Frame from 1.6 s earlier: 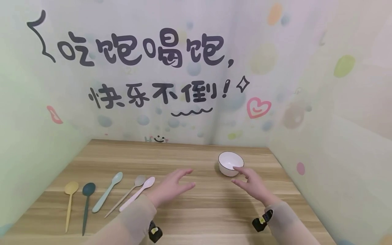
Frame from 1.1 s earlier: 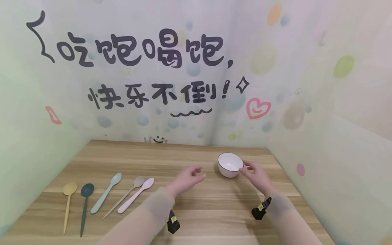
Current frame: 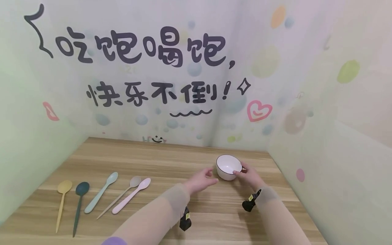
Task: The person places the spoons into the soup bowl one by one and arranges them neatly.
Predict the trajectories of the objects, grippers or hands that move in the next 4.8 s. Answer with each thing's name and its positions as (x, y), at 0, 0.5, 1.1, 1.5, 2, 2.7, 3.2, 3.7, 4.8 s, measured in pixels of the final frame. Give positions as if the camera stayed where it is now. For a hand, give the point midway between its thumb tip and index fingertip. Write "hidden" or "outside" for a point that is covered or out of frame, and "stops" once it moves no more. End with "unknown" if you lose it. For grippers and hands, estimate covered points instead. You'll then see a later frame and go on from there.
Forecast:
white bowl with dark rim: (228, 167) (222, 169) (214, 171) (213, 171) (212, 172) (202, 175) (190, 180) (183, 185) (181, 189)
left hand: (215, 174) (211, 173) (207, 171) (205, 171) (203, 171) (194, 174) (182, 179) (175, 185) (171, 190)
right hand: (236, 166) (229, 169) (222, 172) (221, 172) (219, 173) (209, 177) (198, 182) (192, 187) (189, 191)

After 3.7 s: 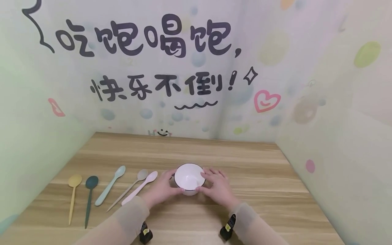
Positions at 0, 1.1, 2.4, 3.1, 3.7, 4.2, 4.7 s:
left hand: (181, 179) (177, 184) (135, 186) (136, 187) (138, 190) stops

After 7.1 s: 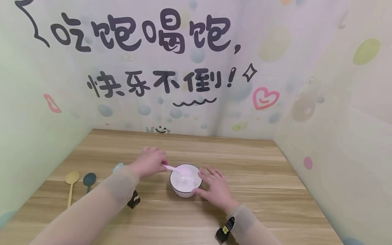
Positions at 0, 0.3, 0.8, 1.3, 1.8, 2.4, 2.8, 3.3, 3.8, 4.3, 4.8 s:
pink spoon: (172, 168) (175, 168) (177, 167) (179, 167) (180, 169) (181, 170) stops
left hand: (167, 170) (169, 167) (172, 166) (175, 167) (176, 167) (177, 166) (177, 166) (180, 159) (173, 157) (159, 159) (145, 161)

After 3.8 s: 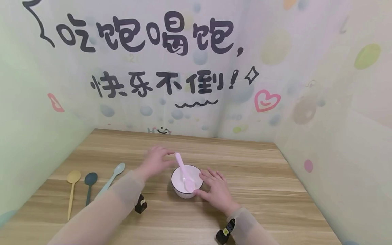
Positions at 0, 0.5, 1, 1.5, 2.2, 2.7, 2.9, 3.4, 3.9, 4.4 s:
left hand: (174, 157) (161, 160) (147, 161) (133, 164) (128, 174) (127, 184) (127, 185) (127, 191) stops

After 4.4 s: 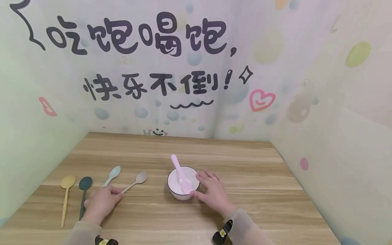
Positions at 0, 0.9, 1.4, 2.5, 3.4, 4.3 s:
grey-beige thin-handled spoon: (124, 191) (126, 190) (128, 186) (145, 177) (157, 173) (164, 172)
left hand: (122, 194) (123, 193) (125, 189) (141, 181) (152, 174) (162, 172)

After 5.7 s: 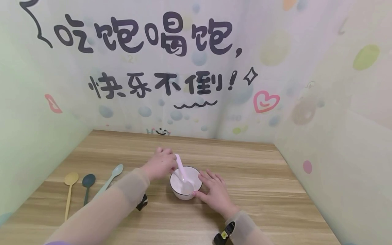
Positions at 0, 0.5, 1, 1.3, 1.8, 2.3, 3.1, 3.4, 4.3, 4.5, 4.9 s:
left hand: (172, 172) (174, 171) (176, 171) (175, 169) (175, 168) (170, 170) (152, 175) (142, 175) (110, 182) (107, 186) (107, 191)

